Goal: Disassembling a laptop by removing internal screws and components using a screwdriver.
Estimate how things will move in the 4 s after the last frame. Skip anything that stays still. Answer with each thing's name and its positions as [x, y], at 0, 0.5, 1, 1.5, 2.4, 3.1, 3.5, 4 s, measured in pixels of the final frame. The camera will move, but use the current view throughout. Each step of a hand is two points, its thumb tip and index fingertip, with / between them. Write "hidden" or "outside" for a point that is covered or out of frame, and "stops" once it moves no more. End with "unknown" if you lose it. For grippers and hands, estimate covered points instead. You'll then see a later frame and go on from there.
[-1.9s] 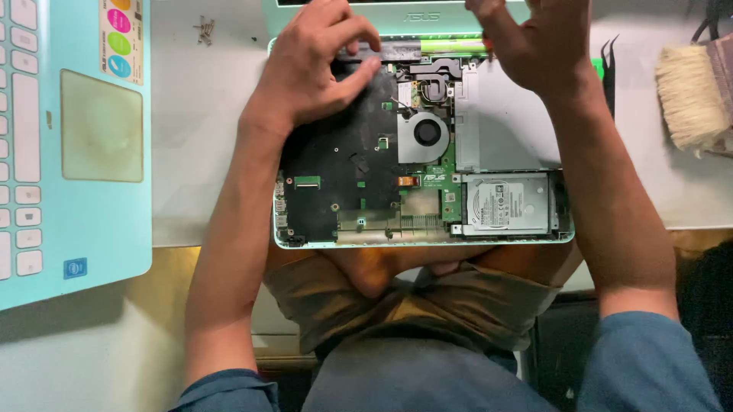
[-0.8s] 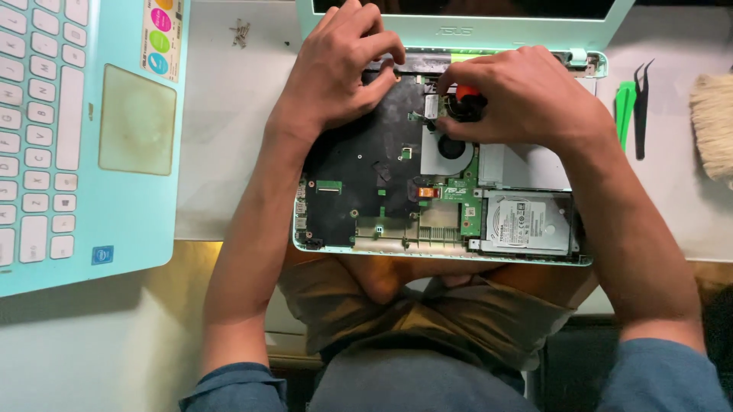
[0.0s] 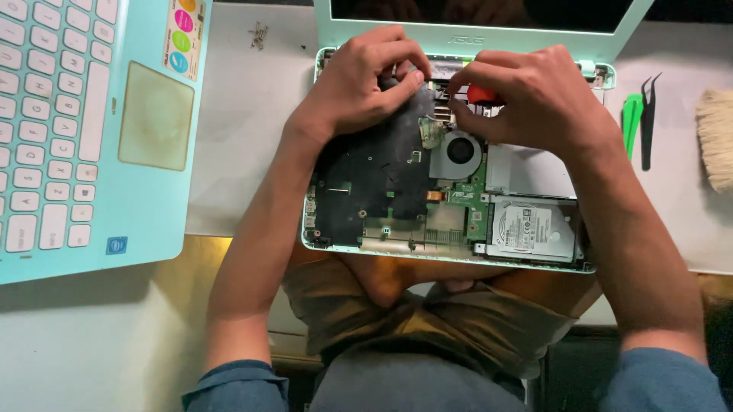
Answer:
orange and black screwdriver: [481, 95] [472, 125] [491, 85] [484, 95] [491, 93] outside outside outside
small wireless card: [431, 133] [434, 142] [447, 83] [445, 90] [452, 87] hidden hidden hidden
left hand: [418, 77]/[421, 84] [409, 76]/[414, 81] [437, 98]/[435, 83] [435, 84]/[427, 95] [440, 75]/[434, 80] [412, 40]/[403, 55] [428, 67]/[424, 61] [402, 25]/[386, 58]
right hand: [457, 101]/[456, 90] [446, 152]/[437, 130] [447, 94]/[458, 72] [445, 98]/[455, 76] [452, 96]/[463, 73] outside outside/[731, 4] outside/[731, 5]

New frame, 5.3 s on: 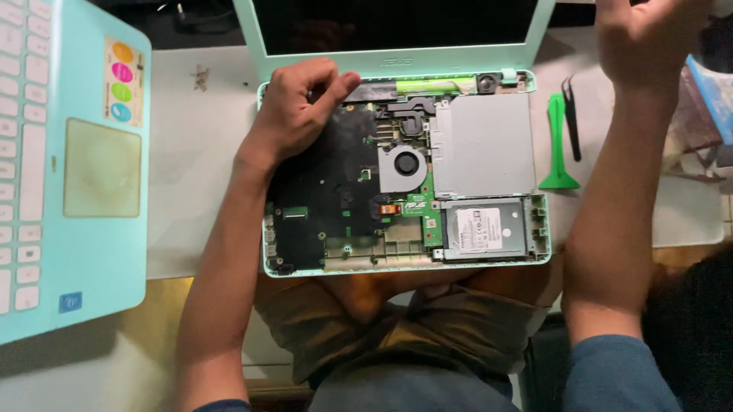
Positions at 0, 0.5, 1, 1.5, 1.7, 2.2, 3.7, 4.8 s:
orange and black screwdriver: hidden [463, 304] [552, 314] [496, 38] [477, 42] [460, 61] [441, 76] [445, 107]
left hand: [354, 76]/[323, 102] [356, 92]/[345, 86] [352, 93]/[345, 88] [350, 84]/[337, 91] [348, 84]/[336, 94] [418, 82]/[399, 86] [401, 99]/[388, 94] [403, 97]/[388, 92]

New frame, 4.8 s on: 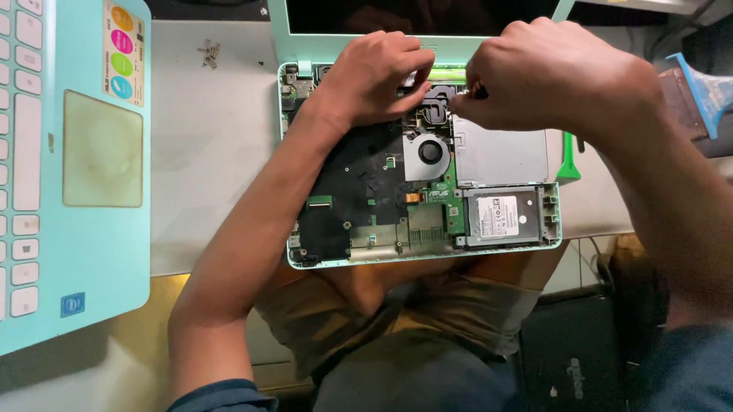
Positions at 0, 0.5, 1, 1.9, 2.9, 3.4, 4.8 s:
orange and black screwdriver: [476, 92] hidden hidden [470, 76] [479, 72] [481, 72] [486, 76]
left hand: [425, 81]/[412, 75] [425, 82]/[414, 77] [424, 84]/[412, 77] [424, 81]/[418, 74] [432, 104]/[424, 92] [431, 106]/[419, 94] [435, 119]/[422, 97]
right hand: [459, 102]/[477, 95] [450, 105]/[476, 96] [462, 93]/[492, 100] [440, 59]/[485, 48] [444, 83]/[481, 54] [470, 83]/[478, 60] [463, 71]/[484, 44]

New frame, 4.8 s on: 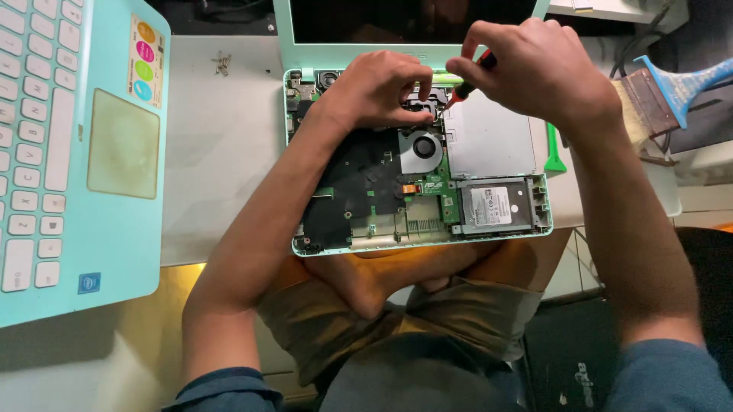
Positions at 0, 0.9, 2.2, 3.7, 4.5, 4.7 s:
orange and black screwdriver: [473, 76] [466, 70] [467, 69] [504, 40] [490, 66] [493, 65]
left hand: [430, 119]/[417, 99] [428, 118]/[415, 100] [427, 117]/[412, 99] [430, 62]/[425, 59] [262, 52]/[262, 50] [245, 45]/[250, 39]
right hand: [452, 71]/[469, 48] [447, 76]/[462, 53] [450, 67]/[467, 53] [514, 31]/[515, 24] [494, 53]/[503, 46] [496, 52]/[504, 45]

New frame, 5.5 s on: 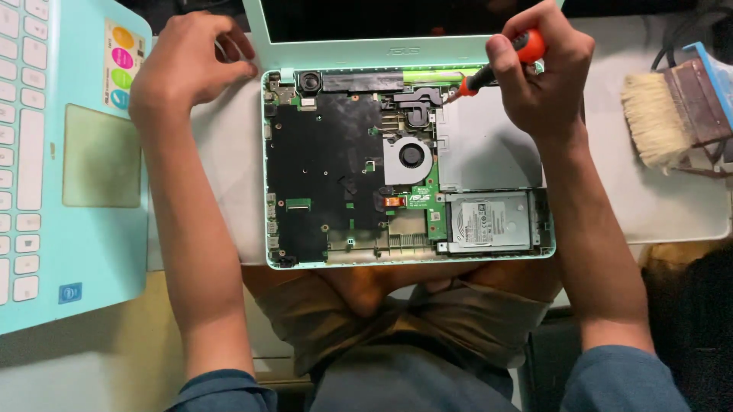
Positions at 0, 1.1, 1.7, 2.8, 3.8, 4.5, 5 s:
orange and black screwdriver: [495, 69] [469, 101] [469, 105] [450, 110] [448, 131] [442, 107] [446, 111]
left hand: [250, 72]/[248, 61] [217, 62]/[220, 51] [236, 50]/[230, 42] [354, 44]/[352, 45] [406, 145]/[399, 121] [436, 146]/[414, 140] [416, 129]/[414, 127]
right hand: [497, 37]/[508, 49] [458, 75]/[473, 82] [460, 78]/[477, 83] [436, 131]/[496, 115] [433, 120]/[486, 113] [421, 102]/[431, 97] [420, 107]/[471, 100]

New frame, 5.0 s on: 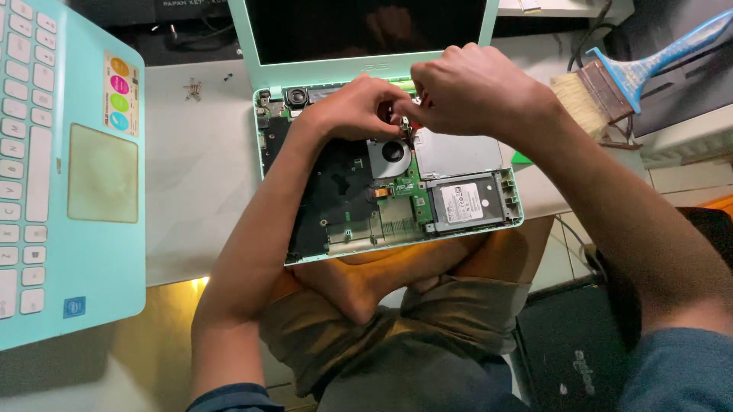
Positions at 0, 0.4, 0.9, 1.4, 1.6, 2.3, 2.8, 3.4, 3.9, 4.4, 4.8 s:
orange and black screwdriver: [419, 110] [413, 113] [418, 114] [420, 99] [416, 95] [412, 103] [420, 104] [422, 100] [422, 99] [436, 65] [475, 46]
left hand: [395, 129]/[394, 127] [392, 131]/[407, 117] [397, 133]/[395, 122] [405, 137]/[398, 123] [396, 133]/[412, 115] [398, 136]/[404, 118] [400, 135]/[404, 118] [397, 134]/[400, 121] [400, 137]/[398, 122] [400, 117]/[403, 119] [220, 70]/[210, 69]
right hand: [398, 107]/[438, 100] [396, 99]/[427, 95] [390, 103]/[434, 98] [408, 114]/[396, 83] [383, 110]/[424, 86] [383, 112]/[416, 98] [405, 113]/[413, 93] [412, 116]/[417, 100] [401, 113]/[423, 95] [424, 73]/[432, 62] [476, 27]/[486, 31]

